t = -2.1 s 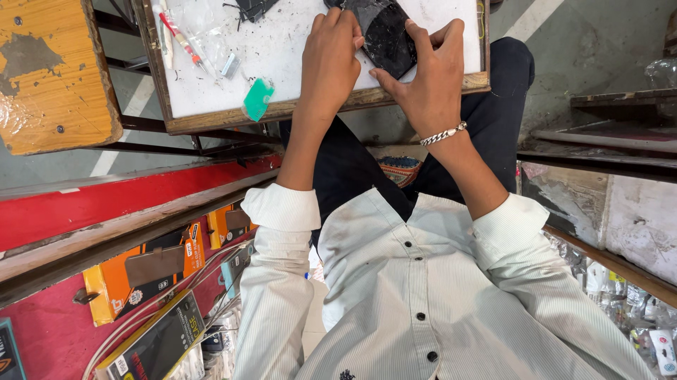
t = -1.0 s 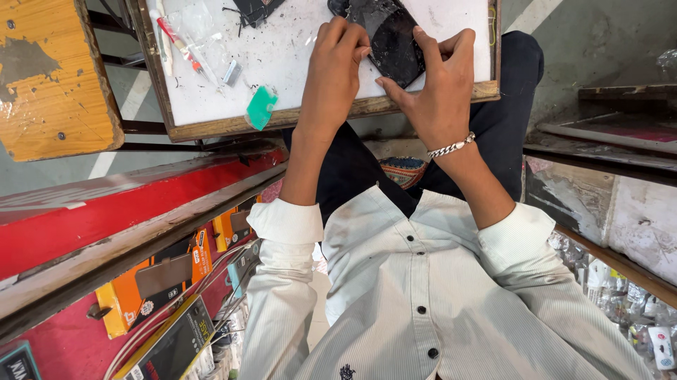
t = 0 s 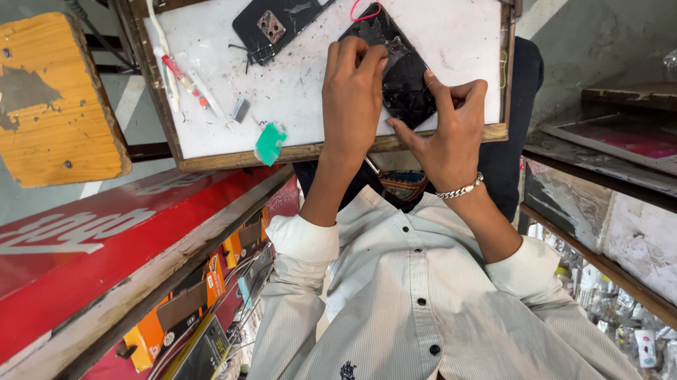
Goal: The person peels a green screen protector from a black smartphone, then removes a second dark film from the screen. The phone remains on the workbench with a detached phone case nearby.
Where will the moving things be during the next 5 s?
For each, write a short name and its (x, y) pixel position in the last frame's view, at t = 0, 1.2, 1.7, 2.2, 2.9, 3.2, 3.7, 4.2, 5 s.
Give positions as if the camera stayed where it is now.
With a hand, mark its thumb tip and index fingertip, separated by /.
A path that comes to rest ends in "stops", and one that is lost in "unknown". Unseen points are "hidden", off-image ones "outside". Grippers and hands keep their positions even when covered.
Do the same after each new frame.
left hand: (384, 61)/(383, 51) (384, 62)/(384, 52) (375, 58)/(376, 56) (391, 59)/(388, 55) (329, 78)/(324, 67) (374, 60)/(372, 54) (387, 62)/(384, 52) (378, 52)/(376, 55) (390, 58)/(380, 57)

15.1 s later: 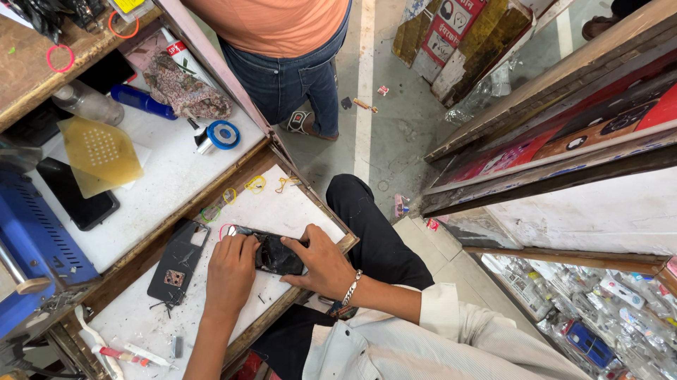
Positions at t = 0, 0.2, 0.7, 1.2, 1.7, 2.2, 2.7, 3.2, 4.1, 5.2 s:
left hand: (257, 245)/(253, 238) (254, 248)/(254, 239) (252, 249)/(252, 241) (227, 276)/(222, 277) (248, 263)/(244, 261) (259, 250)/(256, 236) (221, 277)/(214, 282) (257, 249)/(253, 244) (242, 257)/(238, 250) (220, 282)/(219, 277)

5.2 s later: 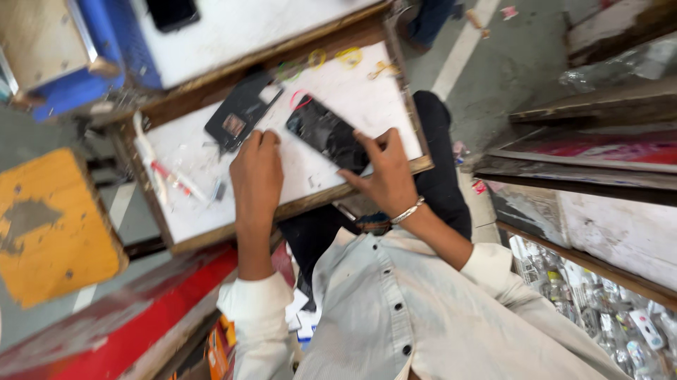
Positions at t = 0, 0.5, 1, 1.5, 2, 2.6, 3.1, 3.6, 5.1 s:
left hand: (277, 148)/(277, 143) (335, 157)/(337, 142) (333, 152)/(330, 140) (335, 151)/(330, 141) (326, 146)/(323, 143) (324, 153)/(323, 145) (322, 146)/(319, 137) (323, 139)/(322, 136) unknown

